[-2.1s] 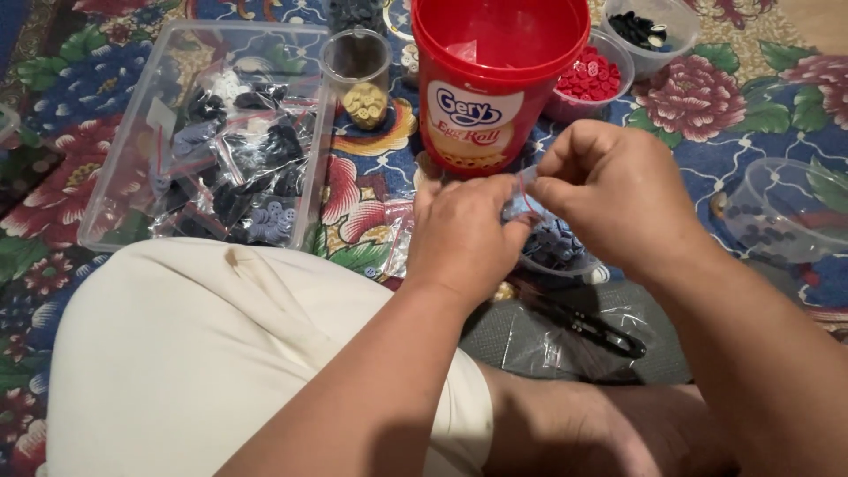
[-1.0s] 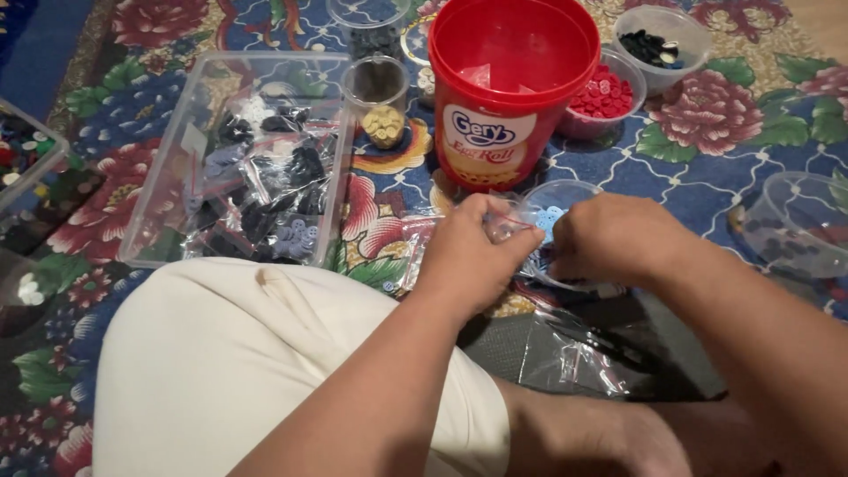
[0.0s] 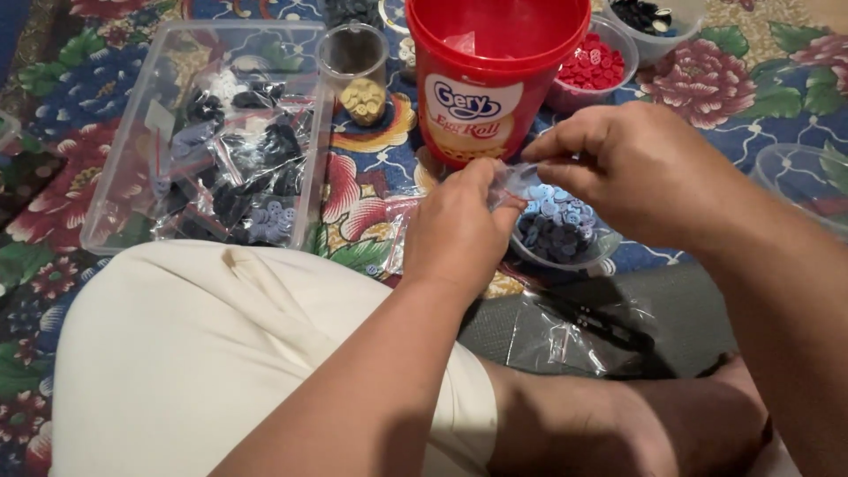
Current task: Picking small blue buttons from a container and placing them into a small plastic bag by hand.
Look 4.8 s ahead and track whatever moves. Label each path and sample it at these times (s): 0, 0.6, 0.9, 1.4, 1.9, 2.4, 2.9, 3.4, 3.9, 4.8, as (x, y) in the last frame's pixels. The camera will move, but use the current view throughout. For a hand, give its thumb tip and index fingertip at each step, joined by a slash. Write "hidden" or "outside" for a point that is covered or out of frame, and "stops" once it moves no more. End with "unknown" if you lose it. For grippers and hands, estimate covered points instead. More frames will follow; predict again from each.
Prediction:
small clear zip bag for blue buttons: (510, 186) (514, 186) (506, 190) (503, 195) (508, 194) (506, 192) (490, 186) (505, 198) (514, 193) (511, 194)
small blue button: hidden hidden hidden hidden hidden hidden hidden (553, 192) (543, 167) (533, 168)
left hand: (515, 204)/(496, 176) (520, 209)/(503, 181) (513, 207)/(498, 180) (514, 217)/(498, 184) (513, 213)/(500, 185) (512, 219)/(502, 179) (495, 200)/(466, 161) (510, 217)/(492, 178) (516, 212)/(500, 172) (516, 214)/(499, 173)
right hand: (550, 177)/(540, 158) (550, 161)/(531, 130) (578, 176)/(563, 162) (553, 247)/(551, 246) (548, 184)/(532, 184) (534, 196)/(522, 185) (553, 245)/(562, 243) (565, 189)/(556, 197) (553, 165)/(546, 169) (545, 178)/(536, 171)

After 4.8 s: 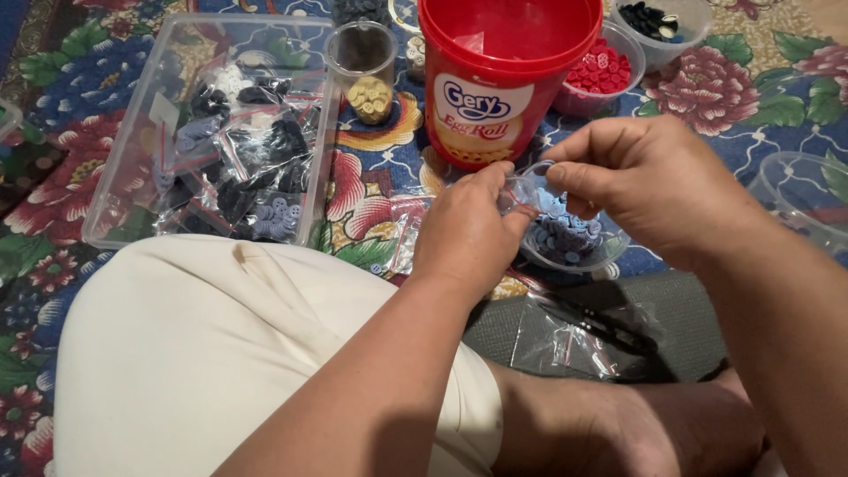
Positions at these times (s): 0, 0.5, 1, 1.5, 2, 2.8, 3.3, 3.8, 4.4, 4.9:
small blue button: (542, 168) (541, 177) (573, 176) hidden hidden hidden hidden hidden hidden hidden
small blue button: hidden hidden hidden hidden hidden hidden hidden (572, 192) (539, 174) (532, 182)
right hand: (554, 178)/(545, 172) (553, 187)/(547, 183) (591, 162)/(572, 156) (588, 204)/(584, 189) (581, 243)/(587, 250) (548, 182)/(532, 180) (560, 253)/(570, 248) (589, 183)/(576, 192) (550, 173)/(540, 179) (545, 174)/(546, 178)

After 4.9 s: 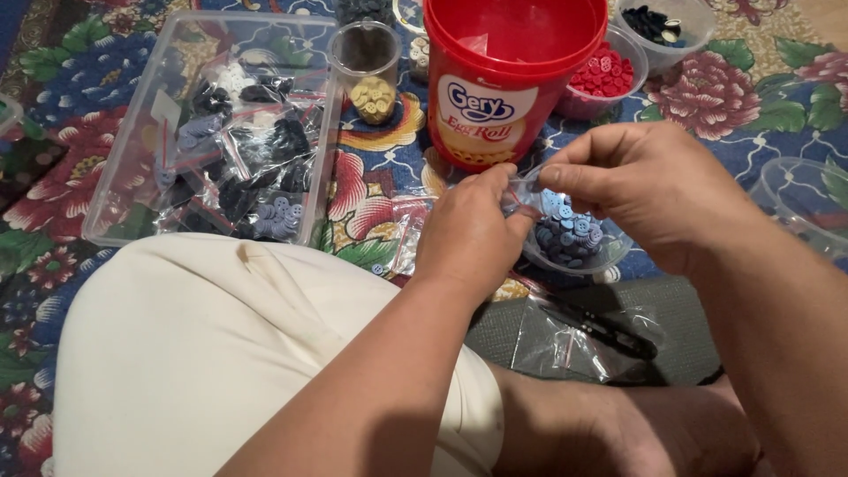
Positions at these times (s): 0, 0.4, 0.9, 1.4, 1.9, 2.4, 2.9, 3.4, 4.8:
small clear zip bag for blue buttons: (522, 196) (521, 196) (546, 170) (538, 182) (529, 191) (514, 175) (515, 189) (516, 197) (527, 195)
left hand: (525, 216)/(508, 175) (524, 217)/(508, 176) (536, 205)/(521, 175) (524, 192)/(511, 160) (516, 180)/(516, 166) (539, 205)/(502, 152) (527, 204)/(517, 177) (525, 220)/(513, 186) (534, 216)/(526, 187)
right hand: (550, 176)/(550, 180) (549, 168)/(547, 180) (583, 158)/(581, 164) (566, 174)/(557, 172) (558, 180)/(553, 185) (554, 172)/(538, 180) (581, 199)/(584, 200) (555, 240)/(555, 234) (562, 163)/(558, 160)

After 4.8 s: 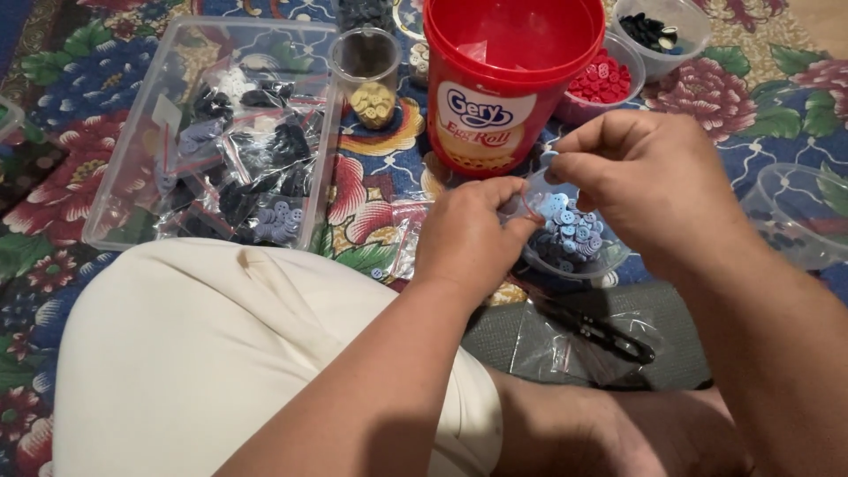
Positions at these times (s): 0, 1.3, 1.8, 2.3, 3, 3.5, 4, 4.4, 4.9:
small clear zip bag for blue buttons: (525, 201) (516, 205) (519, 199) (513, 203) (516, 201) (510, 204) (512, 203) (516, 207) (529, 224)
small blue button: hidden (555, 182) (535, 179) hidden hidden hidden hidden hidden hidden
left hand: (531, 222)/(523, 194) (529, 230)/(507, 178) (528, 228)/(510, 176) (522, 229)/(508, 175) (520, 231)/(511, 179) (518, 228)/(503, 179) (516, 230)/(503, 179) (528, 229)/(516, 188) (523, 212)/(520, 216)
right hand: (559, 171)/(555, 167) (565, 176)/(561, 187) (549, 178)/(546, 180) (534, 225)/(538, 220) (542, 187)/(541, 187) (548, 225)/(549, 215) (542, 191)/(541, 196) (544, 214)/(539, 210) (544, 228)/(543, 239)

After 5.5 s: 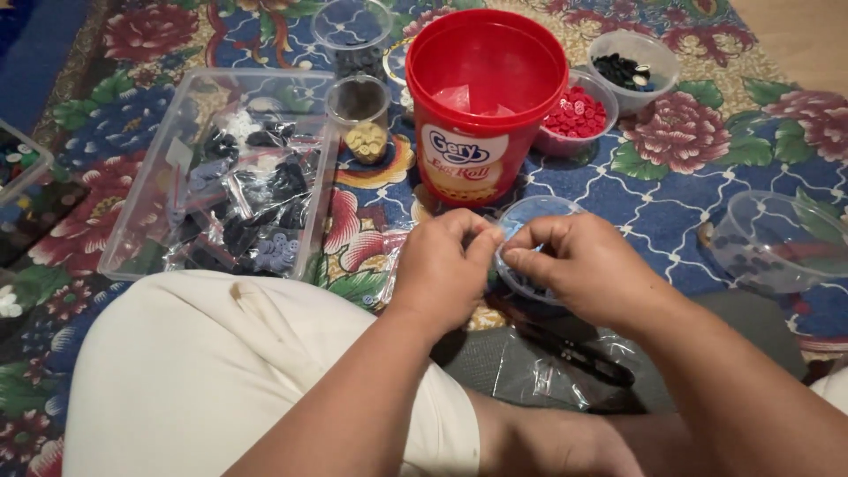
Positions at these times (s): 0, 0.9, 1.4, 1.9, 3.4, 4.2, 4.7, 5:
small clear zip bag for blue buttons: (498, 252) (353, 197) (222, 168) stops
red Gery egg roll bucket: (482, 109) (482, 109) (482, 109) (482, 109) (482, 109) (519, 121) (508, 121) (474, 119)
left hand: (496, 241)/(496, 243) (371, 201)/(361, 176) (327, 180)/(254, 161) (420, 200)/(401, 162) (451, 231)/(449, 208) (475, 249)/(466, 249) (469, 243)/(464, 248) (454, 236)/(451, 242)
right hand: (517, 263)/(509, 269) (516, 285)/(511, 282) (517, 280)/(512, 281) (516, 232)/(509, 223) (435, 72)/(429, 113) (475, 128)/(461, 116) (468, 119)/(463, 128) (470, 125)/(455, 117)

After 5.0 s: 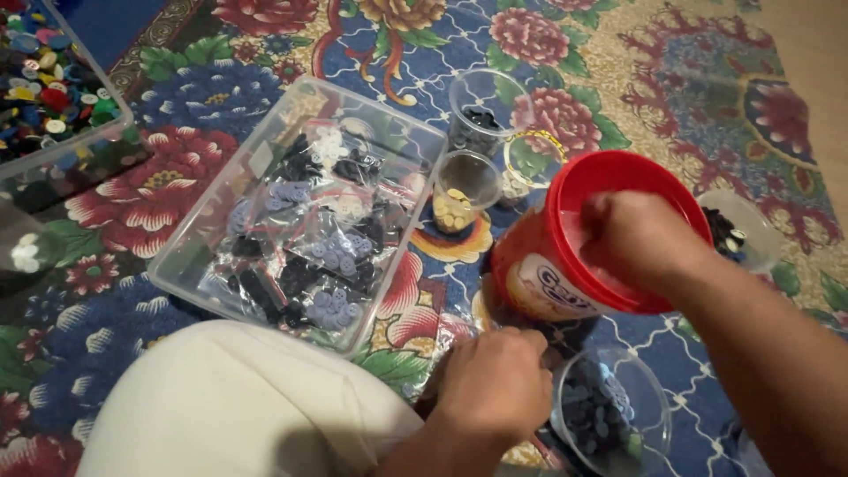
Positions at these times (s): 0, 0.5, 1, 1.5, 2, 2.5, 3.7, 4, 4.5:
red Gery egg roll bucket: (599, 238) (567, 229) stops
clear pack of empty plastic bags: hidden (634, 260) (584, 439) (554, 462) outside (573, 471) outside outside outside
left hand: (537, 370)/(527, 368) (500, 375)/(496, 348) (573, 409)/(564, 384) (536, 461)/(535, 448) (562, 437)/(556, 433) (559, 413)/(555, 408) (526, 448)/(538, 440) (542, 458)/(533, 450) (546, 454)/(547, 447)
right hand: (600, 254)/(585, 233) (656, 258)/(662, 243) (591, 408)/(590, 398) (578, 475)/(580, 461) (579, 460)/(584, 472) (584, 431)/(572, 409) outside/(585, 476) outside outside

